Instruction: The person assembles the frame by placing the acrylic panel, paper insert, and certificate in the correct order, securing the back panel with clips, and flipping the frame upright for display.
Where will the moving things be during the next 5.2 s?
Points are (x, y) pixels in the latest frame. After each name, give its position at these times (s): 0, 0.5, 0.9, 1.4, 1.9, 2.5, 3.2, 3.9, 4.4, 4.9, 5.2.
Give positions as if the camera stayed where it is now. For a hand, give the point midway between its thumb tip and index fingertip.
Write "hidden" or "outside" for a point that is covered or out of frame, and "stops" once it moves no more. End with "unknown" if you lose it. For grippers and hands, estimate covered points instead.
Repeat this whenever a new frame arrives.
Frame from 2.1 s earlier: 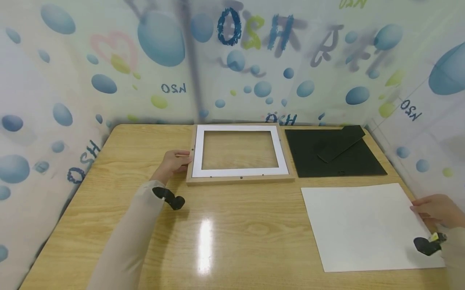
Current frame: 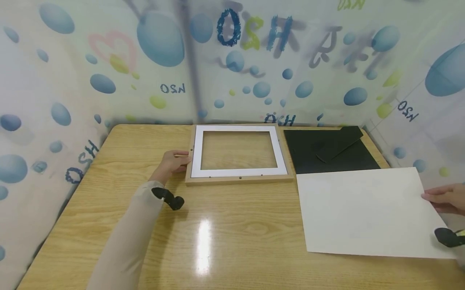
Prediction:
white paper sheet: hidden hidden hidden (336, 177) (321, 171) (304, 164) (286, 158) (266, 149) (253, 146) (242, 144) (239, 145)

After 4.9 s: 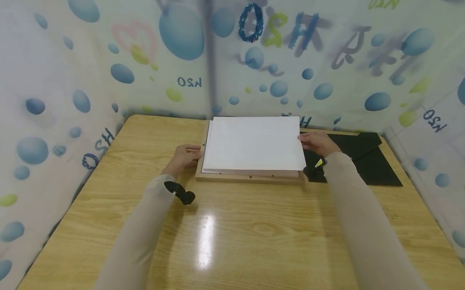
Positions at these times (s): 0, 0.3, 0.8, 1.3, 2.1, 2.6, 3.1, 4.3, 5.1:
right hand: (295, 137) (292, 135) (289, 135) (288, 139) (286, 139) (285, 140) (284, 140) (237, 132) (210, 130)

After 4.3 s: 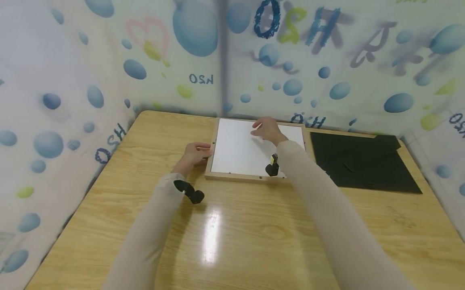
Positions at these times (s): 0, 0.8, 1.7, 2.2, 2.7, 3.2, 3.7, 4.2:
right hand: (249, 131) (221, 128) (223, 131) (244, 128) (271, 128) (305, 129) (329, 139) (354, 143)

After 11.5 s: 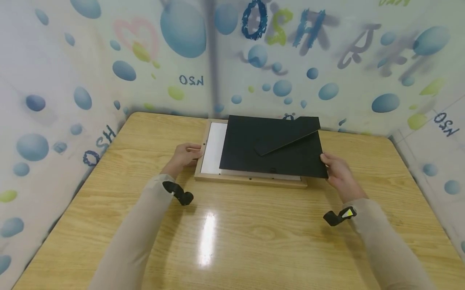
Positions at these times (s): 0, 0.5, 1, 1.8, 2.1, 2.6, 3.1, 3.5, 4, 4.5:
black back panel with stand: (272, 146) (260, 144) (254, 146) stops
right hand: (316, 152) (304, 148) (297, 147) stops

